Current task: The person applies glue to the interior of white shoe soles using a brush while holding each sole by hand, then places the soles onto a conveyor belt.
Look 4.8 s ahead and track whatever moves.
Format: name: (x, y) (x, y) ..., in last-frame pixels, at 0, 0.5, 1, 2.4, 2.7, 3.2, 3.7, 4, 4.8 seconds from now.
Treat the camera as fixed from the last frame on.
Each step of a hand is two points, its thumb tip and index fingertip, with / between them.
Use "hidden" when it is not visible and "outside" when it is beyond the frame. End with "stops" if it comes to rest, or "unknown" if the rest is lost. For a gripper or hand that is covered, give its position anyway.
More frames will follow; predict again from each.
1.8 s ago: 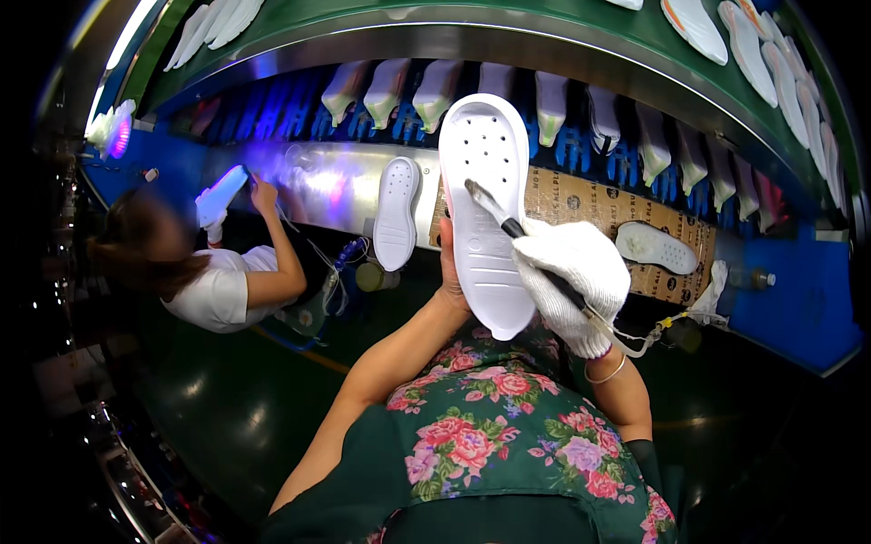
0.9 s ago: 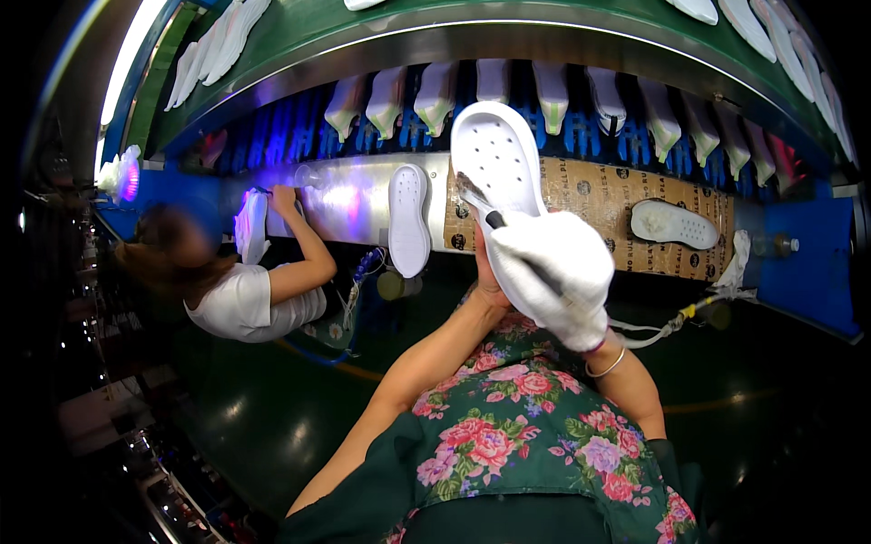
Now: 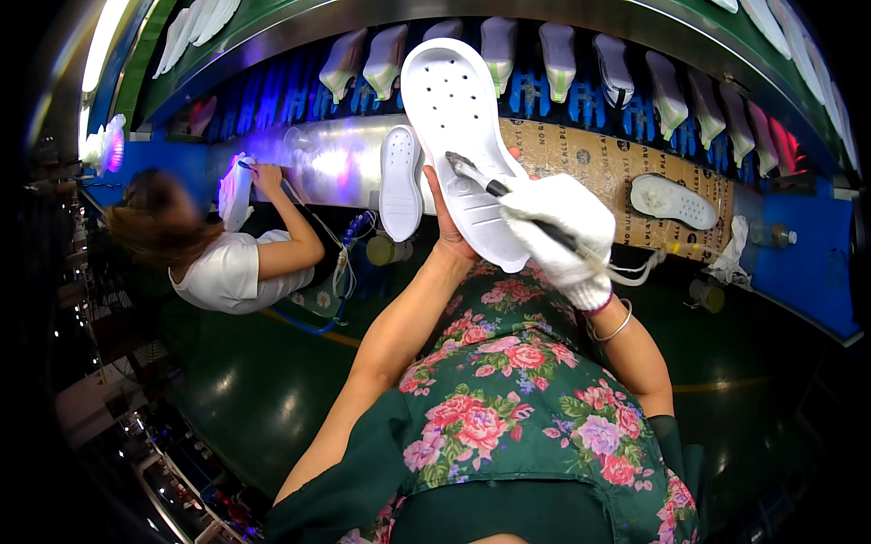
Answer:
black-handled glue brush: (510, 199) (481, 259) (499, 241) (533, 177) (511, 182) (556, 206) (533, 214) (531, 214) (565, 177)
white shoe sole: (463, 155) (463, 141) (491, 138) (480, 169) (469, 169) (241, 88) outside outside outside
white shoe sole: hidden hidden hidden hidden (204, 5) (204, 5) (204, 5) (204, 5) (255, 197)
left hand: (408, 168)/(491, 136) (396, 156)/(495, 128) (397, 141)/(505, 128) (429, 161)/(497, 156) (421, 184)/(485, 166) (230, 152)/(341, 41) outside outside (245, 181)/(217, 172)
right hand: (512, 225)/(506, 210) (488, 267)/(476, 259) (495, 258)/(490, 247) (537, 188)/(533, 172) (524, 209)/(510, 199) (561, 216)/(564, 203) (536, 219)/(537, 206) (531, 218)/(532, 206) (574, 188)/(575, 171)

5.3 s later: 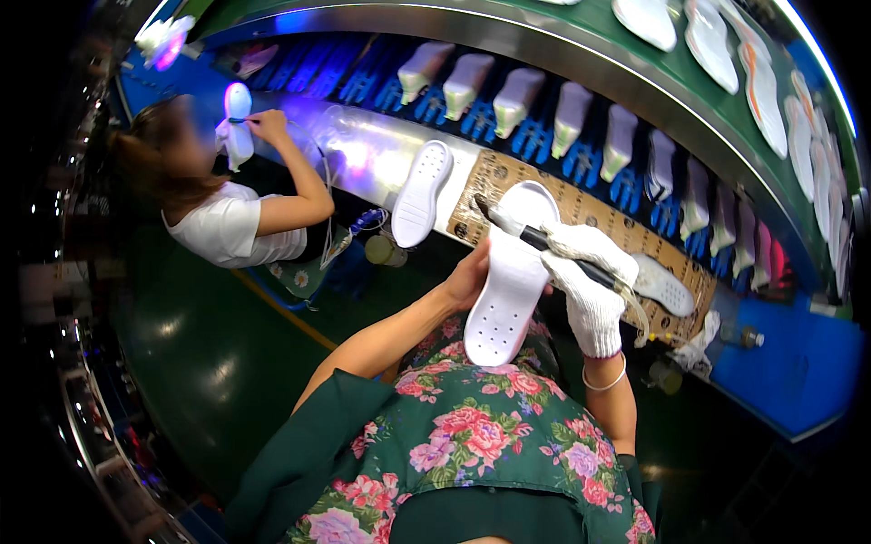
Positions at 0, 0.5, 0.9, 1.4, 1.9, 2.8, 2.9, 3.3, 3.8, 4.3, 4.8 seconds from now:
black-handled glue brush: (542, 243) (576, 219) (568, 236) (534, 246) (492, 286) (491, 276) (487, 278) (489, 279) (511, 273) (585, 233) (559, 257)
white shoe sole: (510, 275) (530, 257) (525, 257) (512, 228) (490, 190) (510, 176) (518, 178) (539, 220) (526, 234) (533, 226) (536, 225)
left hand: (487, 228)/(537, 249) (474, 220)/(561, 245) (465, 216)/(553, 237) (449, 189)/(522, 190) (421, 169)/(523, 207) (453, 130)/(543, 164) (465, 129)/(550, 165) (543, 173)/(557, 206) (562, 205)/(546, 226) (529, 209)/(555, 219) (483, 209)/(536, 213)
right hand: (546, 262)/(553, 246) (569, 241)/(574, 220) (560, 255)/(566, 244) (531, 276)/(530, 257) (494, 302)/(488, 286) (483, 298)/(475, 284) (479, 304)/(469, 290) (483, 305)/(471, 293) (508, 288)/(504, 279) (588, 243)/(592, 230) (558, 269)/(562, 258)

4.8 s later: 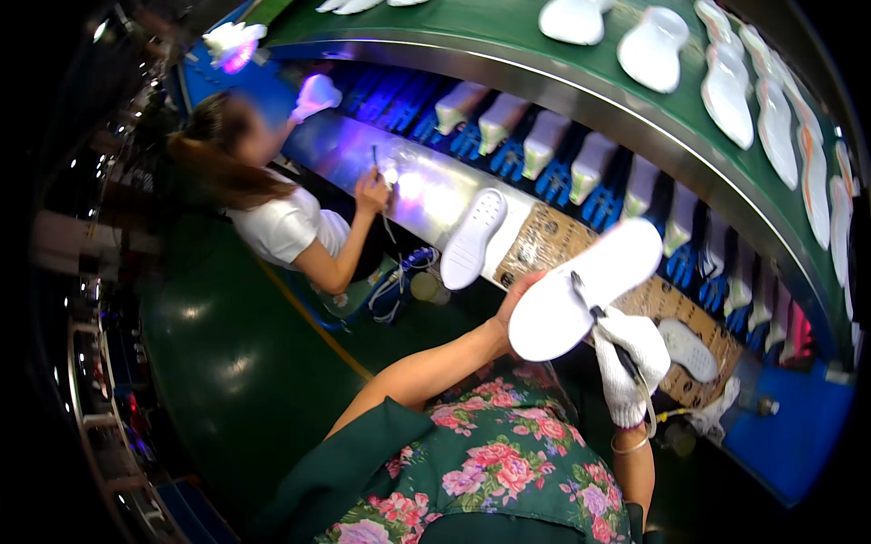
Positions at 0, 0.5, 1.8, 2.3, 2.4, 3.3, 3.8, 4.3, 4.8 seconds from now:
black-handled glue brush: (603, 322) (617, 296) (601, 288) (596, 289) (593, 302) (581, 304) (549, 339) (573, 326) (556, 340)
white shoe sole: (585, 290) (589, 286) (585, 279) (585, 279) (586, 273) (575, 239) (590, 243) (627, 263) (637, 281)
left hand: (536, 267)/(585, 276) (540, 273)/(602, 274) (546, 275)/(593, 276) (544, 273)/(603, 285) (543, 270)/(603, 279) (519, 229)/(598, 237) (515, 217)/(599, 227) (544, 210)/(619, 249) (568, 211)/(620, 250)
right hand: (600, 333)/(606, 324) (613, 318)/(620, 307) (590, 313)/(602, 296) (593, 315)/(605, 300) (592, 316)/(604, 302) (580, 327)/(584, 314) (555, 349)/(557, 338) (567, 343)/(570, 330) (548, 361)/(546, 347)

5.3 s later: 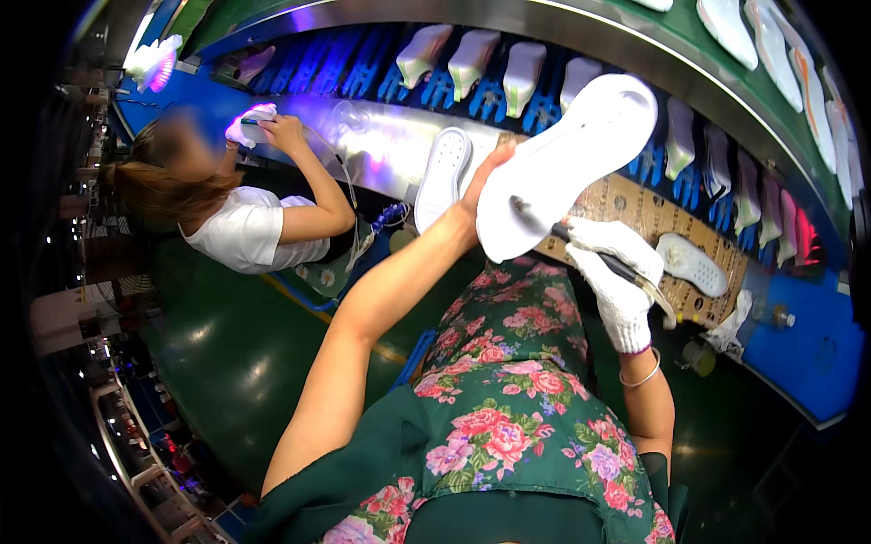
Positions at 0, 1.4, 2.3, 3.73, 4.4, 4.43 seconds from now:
black-handled glue brush: (572, 239) (559, 232) (612, 217) (564, 244) (546, 242) (539, 251)
white shoe sole: (563, 166) outside outside stops
white shoe sole: hidden outside (335, 125) (553, 247) (522, 211) (520, 211)
left hand: (500, 141)/(564, 158) outside (241, 144)/(246, 123) (501, 213)/(569, 211) (461, 185)/(541, 181) (461, 183)/(544, 183)
right hand: (573, 253)/(575, 235) (560, 237)/(565, 227) (624, 225)/(626, 207) (574, 262)/(573, 246) (551, 270)/(546, 253) (544, 276)/(540, 260)

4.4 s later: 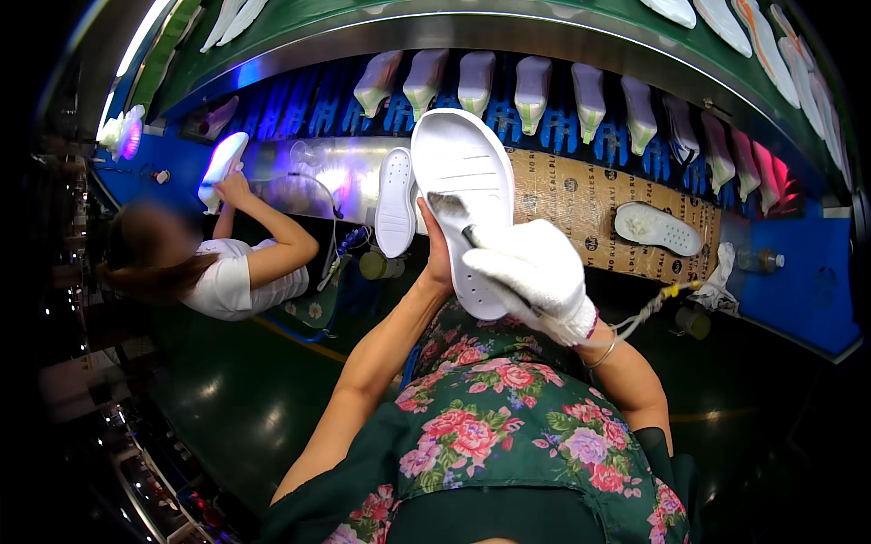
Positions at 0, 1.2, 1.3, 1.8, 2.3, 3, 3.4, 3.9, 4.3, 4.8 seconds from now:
black-handled glue brush: (483, 245) (477, 258) (488, 246) (486, 266) (477, 286) (580, 210) (558, 235) (548, 246) (543, 198) (543, 187)
white shoe sole: (468, 212) (425, 151) (425, 152) (466, 155) (507, 186) (525, 211) (519, 218) (520, 215) (520, 209) (524, 202)
left hand: (411, 197)/(492, 181) (383, 149)/(466, 164) (382, 148)/(467, 163) (407, 128)/(507, 151) (467, 143)/(528, 178) (517, 197)/(548, 203) (499, 212)/(535, 203) (472, 221)/(542, 196) (478, 213)/(546, 193) (483, 205)/(547, 189)
right hand: (495, 268)/(483, 253) (484, 272)/(479, 261) (490, 265)/(485, 250) (487, 289)/(474, 277) (484, 309)/(468, 297) (587, 219)/(590, 206) (562, 248)/(562, 239) (553, 270)/(549, 254) (549, 243)/(545, 207) (540, 222)/(544, 199)

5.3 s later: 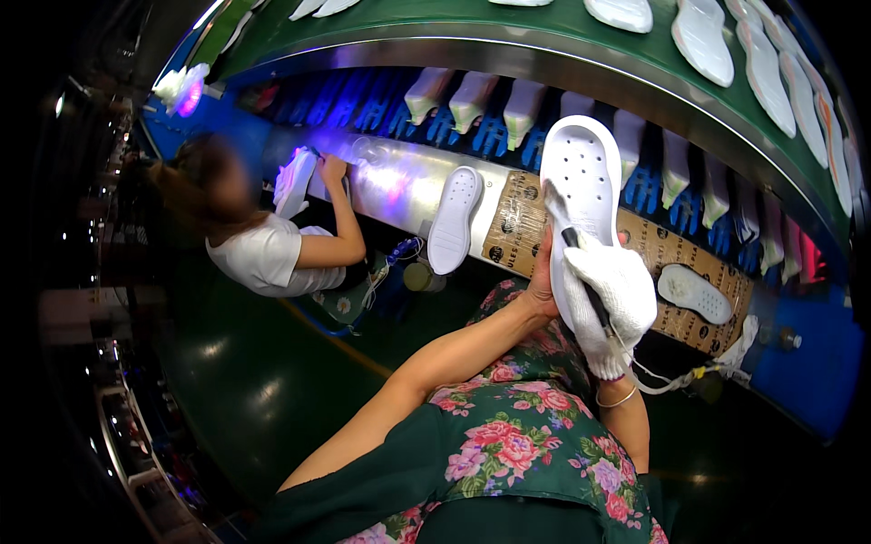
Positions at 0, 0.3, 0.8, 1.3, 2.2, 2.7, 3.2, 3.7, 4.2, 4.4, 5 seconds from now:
black-handled glue brush: (574, 249) (577, 243) (543, 275) (549, 283) (519, 303) (513, 312) (539, 305) (585, 219) (607, 277) (579, 273) (571, 274)
white shoe sole: (581, 218) (566, 216) (543, 199) (517, 184) (554, 189) (577, 197) (559, 205) (543, 243) (424, 122) outside outside
left hand: (537, 218)/(606, 218) (517, 213)/(580, 203) (497, 201)/(580, 201) (469, 186)/(559, 191) (484, 172)/(573, 190) (501, 170)/(584, 197) (499, 192)/(567, 198) (506, 226)/(557, 232) (333, 154)/(462, 99) (396, 24)/(477, 12) (488, 5)/outside
right hand: (583, 265)/(585, 256) (578, 267)/(581, 254) (550, 294)/(550, 280) (549, 299)/(545, 284) (520, 324)/(511, 313) (520, 330)/(511, 318) (538, 314)/(538, 301) (581, 245)/(580, 233) (609, 286)/(613, 270) (582, 281)/(585, 268) (574, 278)/(578, 268)

